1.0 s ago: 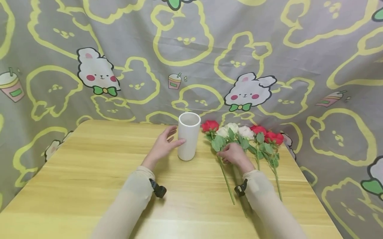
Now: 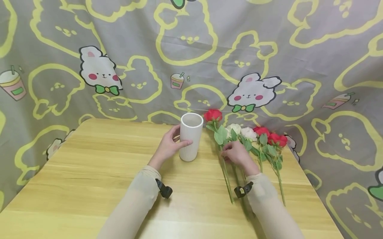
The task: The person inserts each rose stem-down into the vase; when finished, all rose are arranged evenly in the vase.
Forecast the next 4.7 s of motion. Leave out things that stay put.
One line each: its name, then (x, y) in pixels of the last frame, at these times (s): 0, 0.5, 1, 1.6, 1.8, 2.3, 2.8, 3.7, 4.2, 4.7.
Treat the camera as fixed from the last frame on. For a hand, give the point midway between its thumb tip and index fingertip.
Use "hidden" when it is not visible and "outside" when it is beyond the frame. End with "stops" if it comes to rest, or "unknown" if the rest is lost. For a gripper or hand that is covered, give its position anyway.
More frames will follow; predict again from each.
red rose: (219, 137) (227, 119) (241, 95) (249, 76) (250, 68) (247, 50) (243, 48) (213, 80) (210, 86) (207, 95)
right hand: (223, 154) (228, 138) (234, 120) (234, 107) (233, 101) (229, 84) (221, 81) (205, 107) (202, 113) (204, 117)

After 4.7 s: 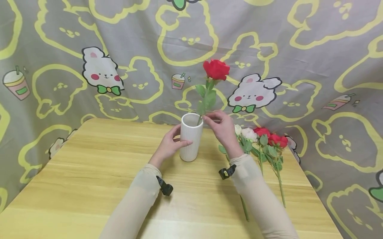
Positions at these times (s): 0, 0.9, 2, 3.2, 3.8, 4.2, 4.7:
red rose: (208, 96) (201, 99) stops
cream rose with pink tinge: (230, 154) (230, 154) (230, 154) (229, 154) (234, 143) (235, 135) (239, 125)
right hand: (204, 118) (221, 120) (238, 157) (235, 170) (236, 156) (237, 150) (237, 140)

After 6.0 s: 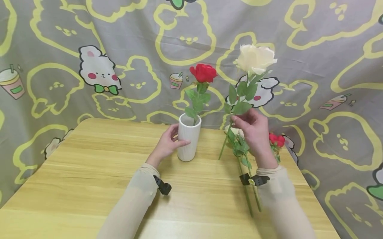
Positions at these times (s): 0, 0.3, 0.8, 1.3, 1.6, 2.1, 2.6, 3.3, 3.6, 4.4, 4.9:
cream rose with pink tinge: (244, 95) (249, 79) (258, 61) (259, 49) (251, 53) (236, 71) (223, 85) (217, 98) (215, 99) (210, 106) (210, 106)
right hand: (235, 115) (236, 102) (239, 83) (239, 69) (231, 73) (218, 85) (209, 99) (205, 108) (205, 111) (216, 121) (232, 127)

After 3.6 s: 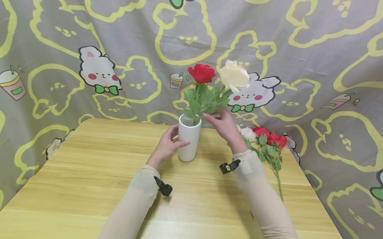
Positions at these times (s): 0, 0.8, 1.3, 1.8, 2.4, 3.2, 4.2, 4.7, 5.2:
cream rose with pink tinge: (215, 99) (210, 106) stops
cream rose: (237, 148) (237, 148) (237, 148) (237, 148) (237, 148) (236, 148) (238, 140) (238, 133) (239, 125)
right hand: (205, 111) (216, 121) (232, 127) (241, 140) (242, 156) (239, 160) (241, 154) (241, 147) (242, 143)

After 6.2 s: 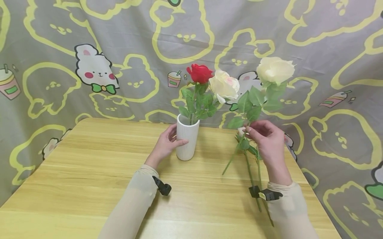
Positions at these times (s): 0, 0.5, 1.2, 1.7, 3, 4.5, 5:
cream rose: (256, 108) (260, 100) (261, 76) (264, 48) (192, 68) (174, 98) (174, 98)
right hand: (249, 128) (250, 124) (241, 110) (233, 87) (192, 94) (194, 110) (204, 117)

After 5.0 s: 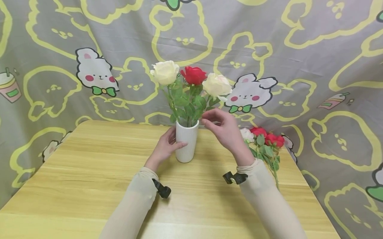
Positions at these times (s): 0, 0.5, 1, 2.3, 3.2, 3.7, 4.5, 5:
pale pink rose: (247, 140) (247, 140) (247, 140) (247, 140) (243, 151) (244, 143) (248, 131) (253, 121)
right hand: (202, 119) (217, 125) (234, 134) (249, 152) (247, 159) (247, 153) (251, 143) (254, 134)

